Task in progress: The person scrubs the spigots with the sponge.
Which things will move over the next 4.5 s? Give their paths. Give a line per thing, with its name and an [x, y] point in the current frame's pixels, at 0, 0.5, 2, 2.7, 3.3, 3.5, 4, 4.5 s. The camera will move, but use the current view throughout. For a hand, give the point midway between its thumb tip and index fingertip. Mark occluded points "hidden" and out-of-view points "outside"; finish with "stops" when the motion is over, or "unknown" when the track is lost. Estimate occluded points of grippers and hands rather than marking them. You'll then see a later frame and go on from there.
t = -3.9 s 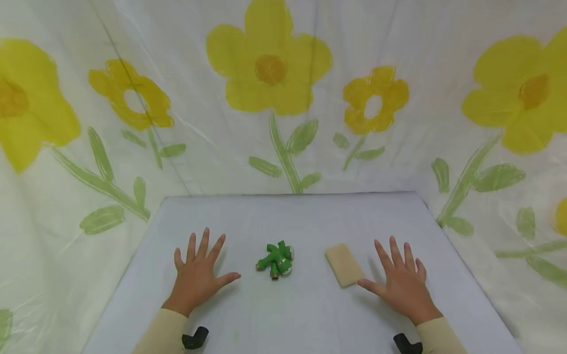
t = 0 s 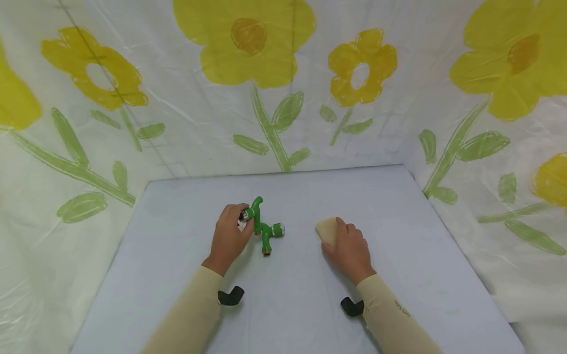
green spigot: [254, 213] [269, 215] [286, 228] [287, 223] [286, 222] [284, 226] [288, 223] [287, 222]
beige sponge: [328, 233] [314, 224] [300, 234] [294, 240] [291, 240] [294, 230] [291, 247] [297, 238]
left hand: [246, 213] [257, 215] [277, 226] stops
right hand: [327, 231] [315, 223] [302, 235] [297, 241] [294, 241] [298, 234] [294, 246] [299, 240]

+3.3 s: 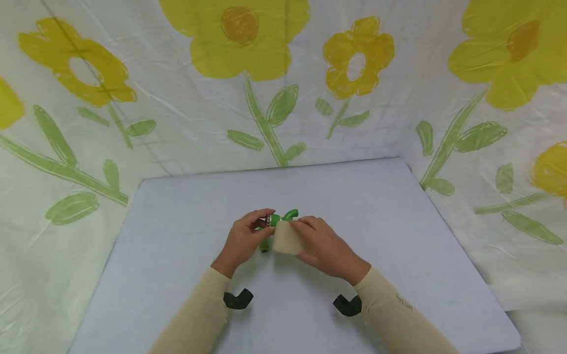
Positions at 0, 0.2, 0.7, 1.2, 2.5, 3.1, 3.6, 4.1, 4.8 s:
beige sponge: [288, 237] [291, 228] [289, 244] [294, 235] [304, 220] [301, 224] [292, 237] [297, 231] [306, 217]
right hand: [292, 237] [295, 230] [292, 243] [296, 237] [302, 224] [299, 228] [295, 238] [297, 234] [306, 221]

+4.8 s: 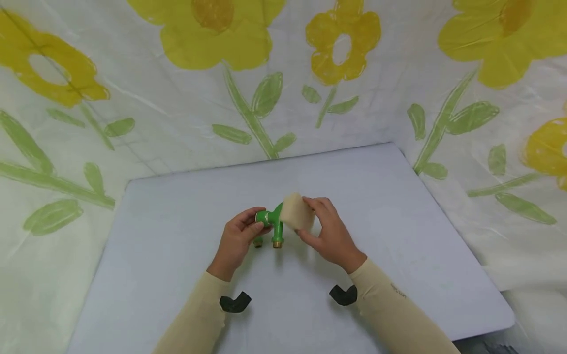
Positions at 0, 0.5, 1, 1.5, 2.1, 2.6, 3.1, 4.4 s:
beige sponge: [297, 211] [282, 236] [301, 208] [288, 223] [280, 224] [289, 213] stops
left hand: [261, 217] [259, 214] [265, 217] [263, 217] [269, 226] [273, 228] stops
right hand: [297, 215] [285, 235] [300, 214] [287, 228] [278, 230] [286, 219] [289, 215] [290, 215]

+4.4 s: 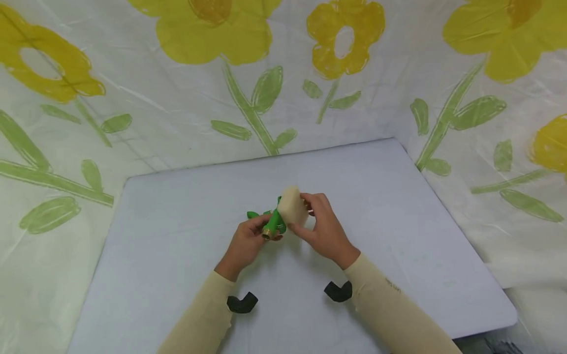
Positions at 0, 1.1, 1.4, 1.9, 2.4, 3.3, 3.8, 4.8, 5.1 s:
green spigot: [274, 221] [281, 203] [276, 222] [277, 222] [277, 224] [264, 219] [261, 214] [265, 213] [265, 222]
beige sponge: [292, 207] [282, 225] [291, 213] [294, 208] [293, 213] [291, 212] [293, 209] [288, 206] [285, 207]
left hand: [275, 225] [274, 223] [276, 226] [276, 226] [273, 225] [257, 209] [259, 217] [262, 219] [267, 223]
right hand: [290, 213] [283, 227] [287, 217] [289, 215] [288, 218] [290, 215] [291, 214] [286, 212] [284, 211]

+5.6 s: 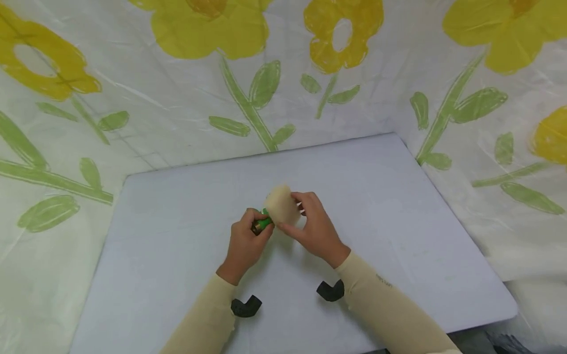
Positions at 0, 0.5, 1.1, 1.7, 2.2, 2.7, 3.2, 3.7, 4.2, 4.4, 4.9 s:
green spigot: [264, 222] [265, 223] [273, 216] [273, 219] [276, 222] [282, 229] [291, 246] [284, 243] [281, 228] [274, 223] [267, 224]
beige sponge: [283, 206] [284, 209] [294, 204] [291, 212] [295, 216] [301, 215] [305, 234] [303, 234] [304, 221] [298, 214] [286, 213]
left hand: [266, 223] [267, 224] [267, 225] [264, 229] [266, 232] [271, 234] [278, 247] [274, 245] [269, 237] [267, 232] [264, 226]
right hand: [283, 209] [283, 211] [288, 209] [287, 215] [293, 211] [297, 216] [301, 231] [299, 232] [300, 217] [295, 212] [288, 215]

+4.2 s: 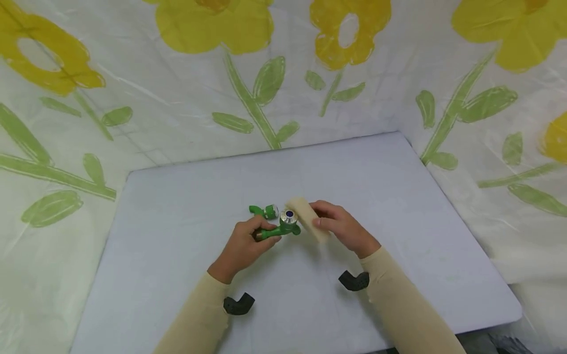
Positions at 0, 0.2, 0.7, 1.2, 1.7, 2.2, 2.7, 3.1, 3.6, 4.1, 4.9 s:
green spigot: [283, 226] [277, 221] [270, 223] [272, 226] [272, 227] [271, 223] [272, 222] [268, 218] [265, 216] [264, 214] [260, 216]
beige sponge: [307, 219] [302, 213] [289, 212] [289, 216] [289, 215] [288, 212] [289, 214] [288, 210] [286, 208] [288, 212] [281, 210]
left hand: [272, 236] [269, 230] [267, 225] [268, 230] [270, 227] [267, 222] [268, 221] [268, 222] [261, 216] stops
right hand: [303, 216] [298, 211] [291, 214] [291, 218] [291, 218] [290, 216] [290, 217] [290, 215] [288, 212] stops

